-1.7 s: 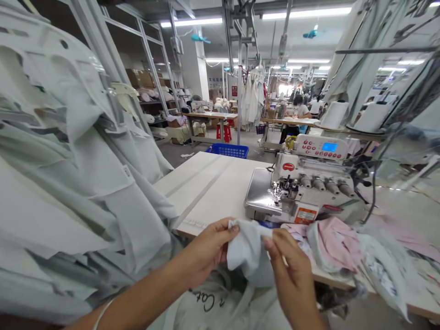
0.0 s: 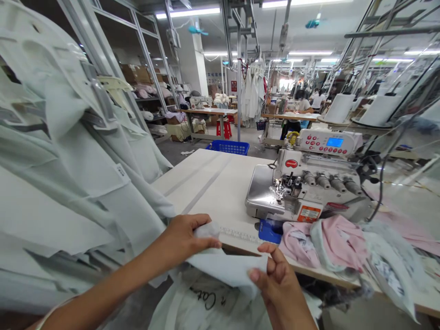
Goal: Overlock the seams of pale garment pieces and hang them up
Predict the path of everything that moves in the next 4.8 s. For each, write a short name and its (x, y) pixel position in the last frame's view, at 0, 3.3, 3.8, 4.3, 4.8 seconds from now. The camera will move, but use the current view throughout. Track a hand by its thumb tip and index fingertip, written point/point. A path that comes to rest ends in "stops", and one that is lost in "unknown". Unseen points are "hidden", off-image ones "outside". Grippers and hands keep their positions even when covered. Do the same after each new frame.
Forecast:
pale garment with black script print: (223, 286) (257, 215) (252, 208) (257, 212) (264, 217)
left hand: (220, 234)/(206, 238) (258, 173)/(247, 164) (255, 136)/(247, 131) unknown

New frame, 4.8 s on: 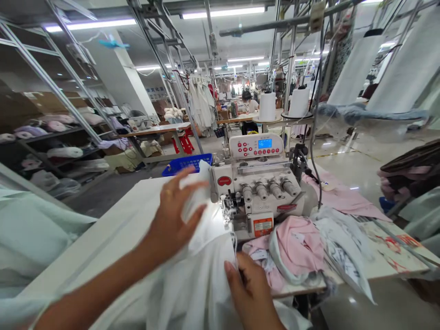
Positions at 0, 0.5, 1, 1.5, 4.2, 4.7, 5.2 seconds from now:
pale garment with black script print: (192, 280) (204, 282) (205, 286) (202, 278) (170, 255) (161, 259) (148, 270)
left hand: (205, 204)/(206, 187) (222, 227)/(224, 234) (221, 236)/(226, 234) (227, 229)/(227, 234) (171, 178)/(162, 174) (153, 141)/(145, 111) (196, 251)/(213, 242)
right hand: (229, 263)/(228, 280) (212, 274)/(216, 253) (227, 274)/(236, 231) (226, 281)/(226, 277) unknown

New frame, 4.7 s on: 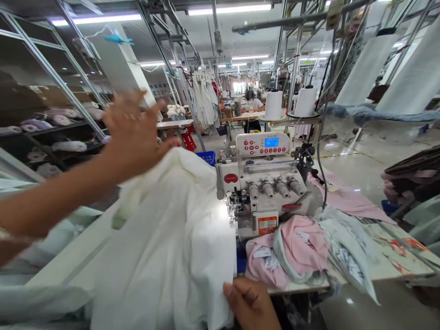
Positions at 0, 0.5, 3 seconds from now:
pale garment with black script print: (168, 252) (156, 262) outside
left hand: (164, 136)/(155, 105) (202, 246)/(219, 238) outside/(275, 296)
right hand: (226, 281)/(230, 312) (220, 283)/(215, 315) outside

